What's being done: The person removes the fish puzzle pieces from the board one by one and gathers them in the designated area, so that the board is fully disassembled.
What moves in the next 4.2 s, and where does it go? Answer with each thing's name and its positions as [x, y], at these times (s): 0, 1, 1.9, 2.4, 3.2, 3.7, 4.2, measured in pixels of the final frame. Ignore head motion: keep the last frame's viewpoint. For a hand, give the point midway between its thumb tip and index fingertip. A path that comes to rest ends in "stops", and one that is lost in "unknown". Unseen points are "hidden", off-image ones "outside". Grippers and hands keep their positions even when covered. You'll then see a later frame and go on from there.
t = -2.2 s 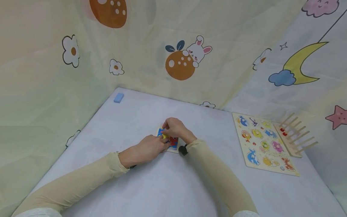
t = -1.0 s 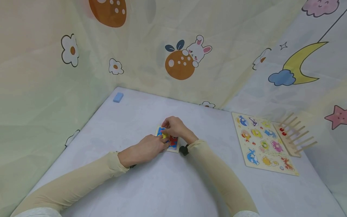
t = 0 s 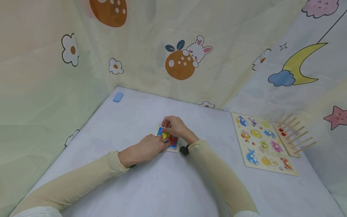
blue corner jigsaw piece with yellow tip: [163, 130] [164, 129] [192, 136] [191, 137] stops
right hand: [163, 130] [164, 129] [194, 134] [193, 136] [192, 137] [186, 132] [173, 133]

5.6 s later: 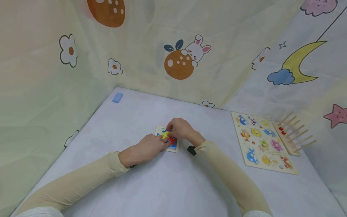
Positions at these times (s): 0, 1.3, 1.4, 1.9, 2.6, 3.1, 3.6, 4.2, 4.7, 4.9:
yellow and blue edge jigsaw piece: [166, 132] [166, 132] [166, 132] [166, 131] [185, 128] [199, 135] [201, 139] stops
right hand: [168, 134] [167, 132] [167, 131] [168, 131] [186, 127] [202, 134] [204, 138] stops

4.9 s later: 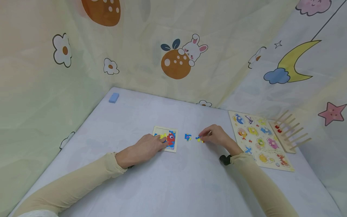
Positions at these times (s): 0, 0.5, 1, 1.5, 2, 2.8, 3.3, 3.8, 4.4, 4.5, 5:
right hand: [202, 138] [196, 136] [181, 134] [173, 134] [172, 134] [173, 134] [172, 133] [172, 133] [172, 133] stops

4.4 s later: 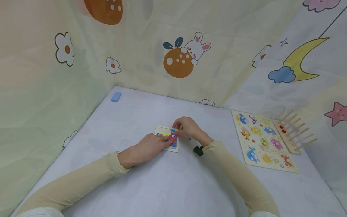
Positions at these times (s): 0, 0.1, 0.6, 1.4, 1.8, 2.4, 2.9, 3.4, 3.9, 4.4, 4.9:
red and blue fish-eye jigsaw piece: [174, 133] [174, 133] [175, 131] [195, 131] [212, 137] [218, 141] stops
right hand: [174, 132] [174, 132] [176, 130] [197, 129] [215, 135] [219, 139] [218, 140] [217, 141] [214, 137] [192, 134] [174, 132]

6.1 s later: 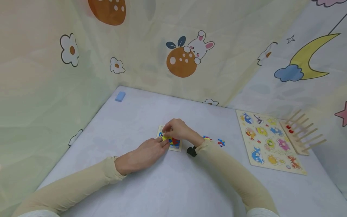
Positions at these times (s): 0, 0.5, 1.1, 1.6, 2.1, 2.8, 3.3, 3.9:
blue and yellow fish-tail jigsaw piece: [163, 136] [163, 135] [162, 135] [162, 135] [162, 135] [163, 135] [163, 134] [172, 132]
right hand: [164, 135] [165, 137] [164, 137] [164, 136] [163, 136] [164, 135] [164, 133] [174, 131]

